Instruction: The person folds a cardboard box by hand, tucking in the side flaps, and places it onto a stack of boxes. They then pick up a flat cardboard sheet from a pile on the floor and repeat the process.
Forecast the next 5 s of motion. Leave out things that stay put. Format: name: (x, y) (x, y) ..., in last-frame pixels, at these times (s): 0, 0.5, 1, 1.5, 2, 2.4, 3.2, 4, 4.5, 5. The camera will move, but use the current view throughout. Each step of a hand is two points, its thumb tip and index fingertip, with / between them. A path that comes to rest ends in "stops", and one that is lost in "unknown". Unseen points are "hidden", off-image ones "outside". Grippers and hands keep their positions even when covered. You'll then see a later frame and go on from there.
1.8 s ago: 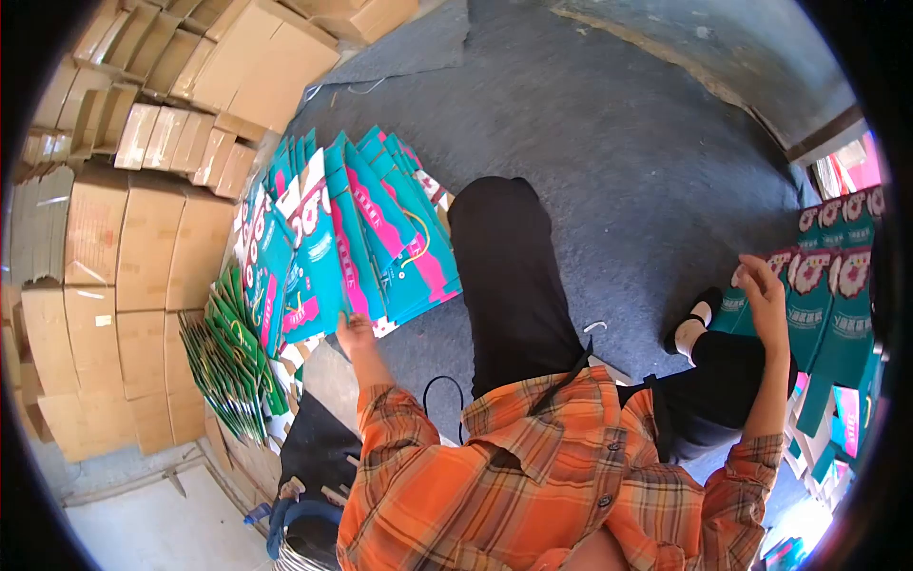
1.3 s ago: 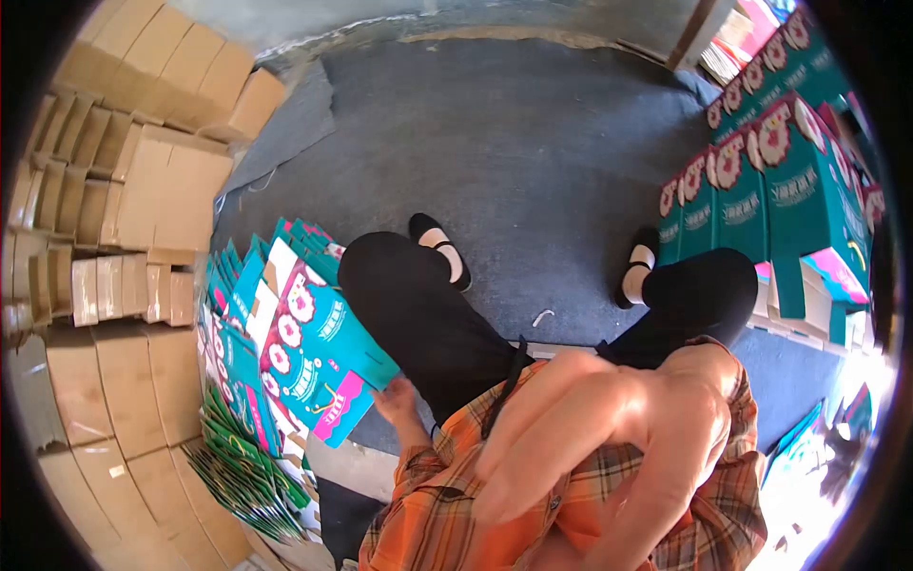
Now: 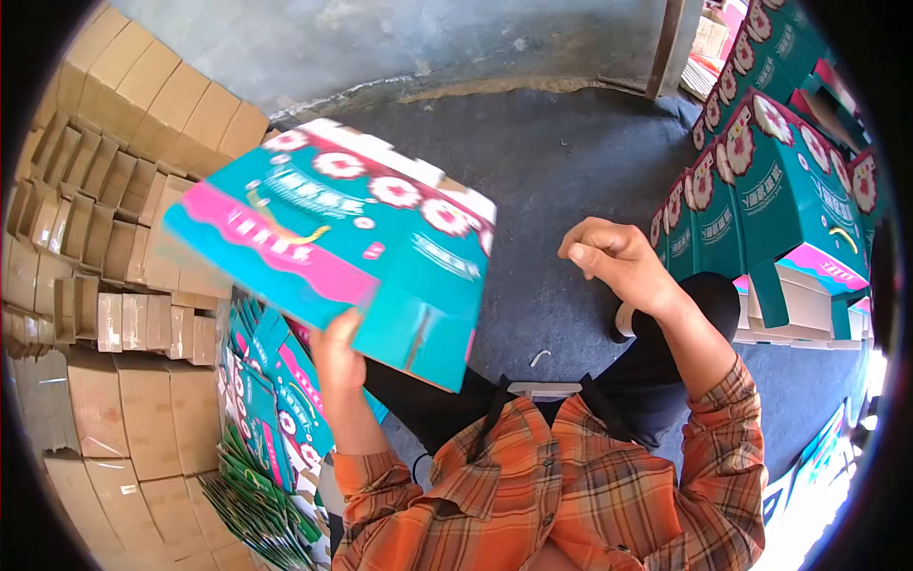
teal and pink printed cardboard box: (349, 243) (475, 241) (453, 157) (499, 219) (523, 239) (523, 241) (511, 238) stops
left hand: (349, 308)/(345, 283) (444, 311)/(447, 287) (385, 310)/(375, 282) (450, 276)/(423, 258) (434, 232)/(425, 209) (453, 230)/(445, 228) (380, 224)/(385, 230) (388, 228)/(394, 231) (461, 244)/(454, 215) (450, 229)/(428, 201)
right hand: (568, 264)/(570, 261) (586, 232)/(593, 217) (654, 167)/(650, 150) (626, 207)/(631, 199) (625, 225)/(632, 219) (595, 223)/(595, 207) (599, 248)/(604, 249) (589, 216)/(578, 189) (572, 235)/(555, 225) (593, 205)/(582, 198)

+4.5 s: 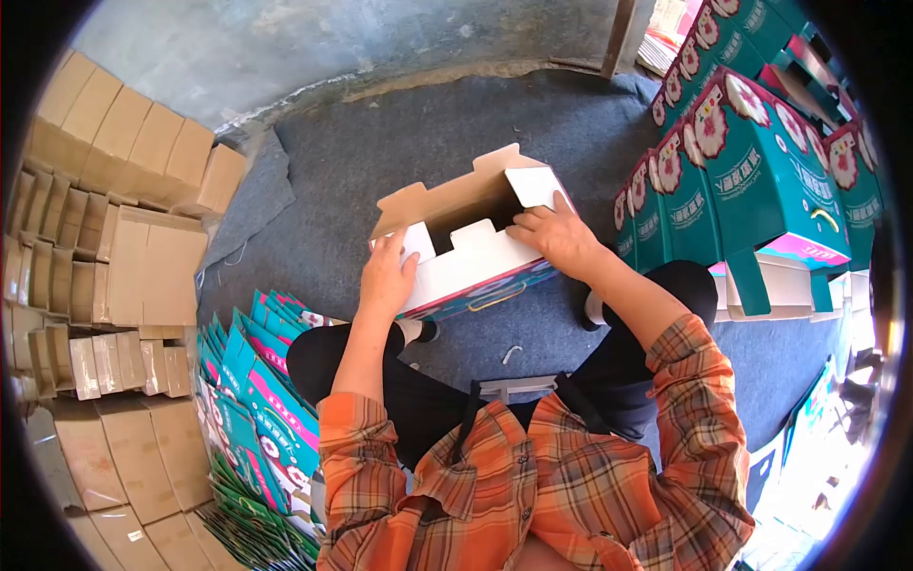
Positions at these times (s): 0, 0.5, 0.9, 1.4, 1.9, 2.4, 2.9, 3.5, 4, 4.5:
teal and pink printed cardboard box: (471, 243) (472, 243) (479, 249) (476, 256) (491, 283) (475, 189) (465, 223) (479, 242) stops
left hand: (416, 256)/(405, 225) (401, 241)/(375, 213) (417, 255)/(404, 240) (435, 273)/(409, 228) (374, 250)/(386, 263) (380, 261)/(370, 241) (376, 264)/(384, 262) (376, 251)/(384, 250) (382, 257)/(378, 223) (384, 259)/(387, 218)
right hand: (534, 234)/(514, 225) (554, 201)/(541, 193) (543, 193)/(544, 165) (530, 230)/(525, 183) (565, 182)/(573, 200) (589, 166)/(582, 172) (567, 208)/(562, 209) (577, 198)/(571, 199) (554, 204)/(549, 181) (541, 214)/(533, 181)

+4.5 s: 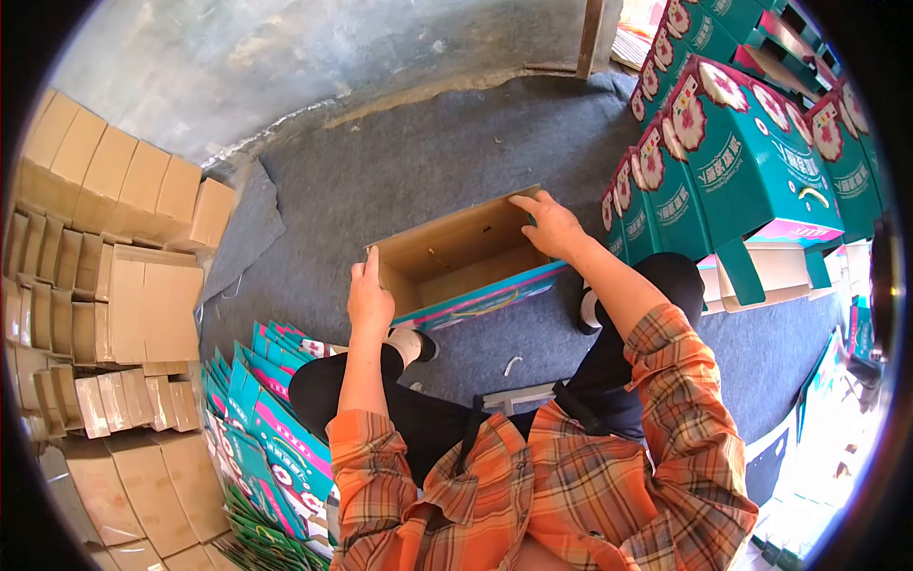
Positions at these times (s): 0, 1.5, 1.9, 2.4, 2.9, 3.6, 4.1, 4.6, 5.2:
left hand: (375, 285)/(374, 245) (418, 282)/(405, 260) (442, 314)/(432, 267) (437, 316)/(435, 267) (437, 315)/(435, 263) (452, 321)/(443, 267) (451, 313)/(441, 268) (442, 291)/(435, 269) (453, 274)/(442, 276)
right hand: (526, 227)/(515, 194) (517, 245)/(524, 229) (521, 277)/(506, 245) (526, 280)/(506, 248) (523, 282)/(501, 244) (519, 290)/(497, 238) (514, 294)/(489, 246) (507, 292)/(479, 253) (500, 274)/(481, 255)

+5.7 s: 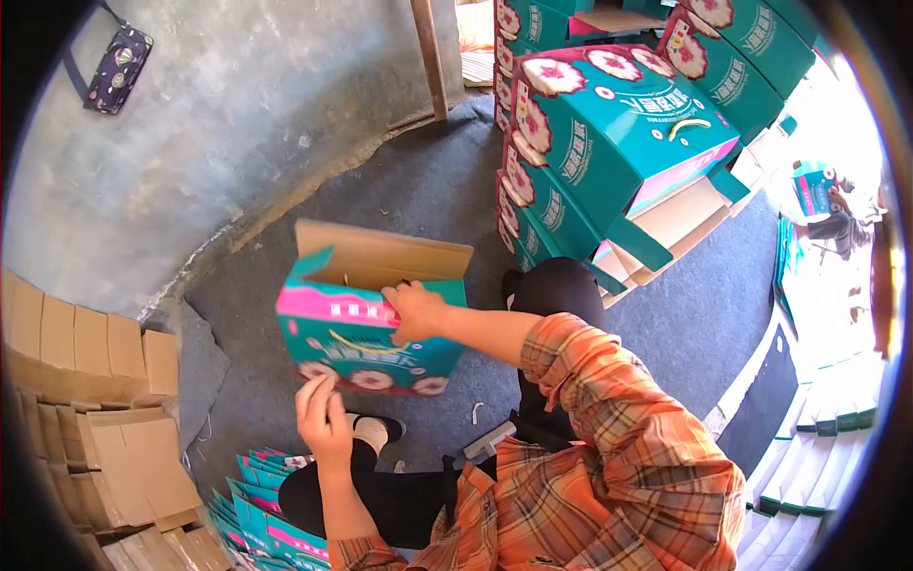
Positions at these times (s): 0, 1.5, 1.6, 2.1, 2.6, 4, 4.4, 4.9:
teal and pink printed cardboard box: (371, 311) (660, 79) (661, 81) (582, 157) stops
teal and pink printed cardboard box: hidden hidden hidden hidden (298, 556) (308, 558) (287, 569) (325, 533)
left hand: (330, 389)/(328, 372) (380, 364)/(384, 354) (379, 365)/(384, 355) (366, 370)/(369, 359) (302, 521)/(300, 512) (357, 565)/(360, 560) (323, 570)/(325, 566) (380, 533)/(385, 520)
right hand: (400, 335)/(391, 295) (738, 59)/(718, 67) (737, 63)/(724, 74) (699, 233)/(690, 205) outside (480, 345)/(464, 341) (456, 362)/(444, 360) (463, 361)/(450, 358)

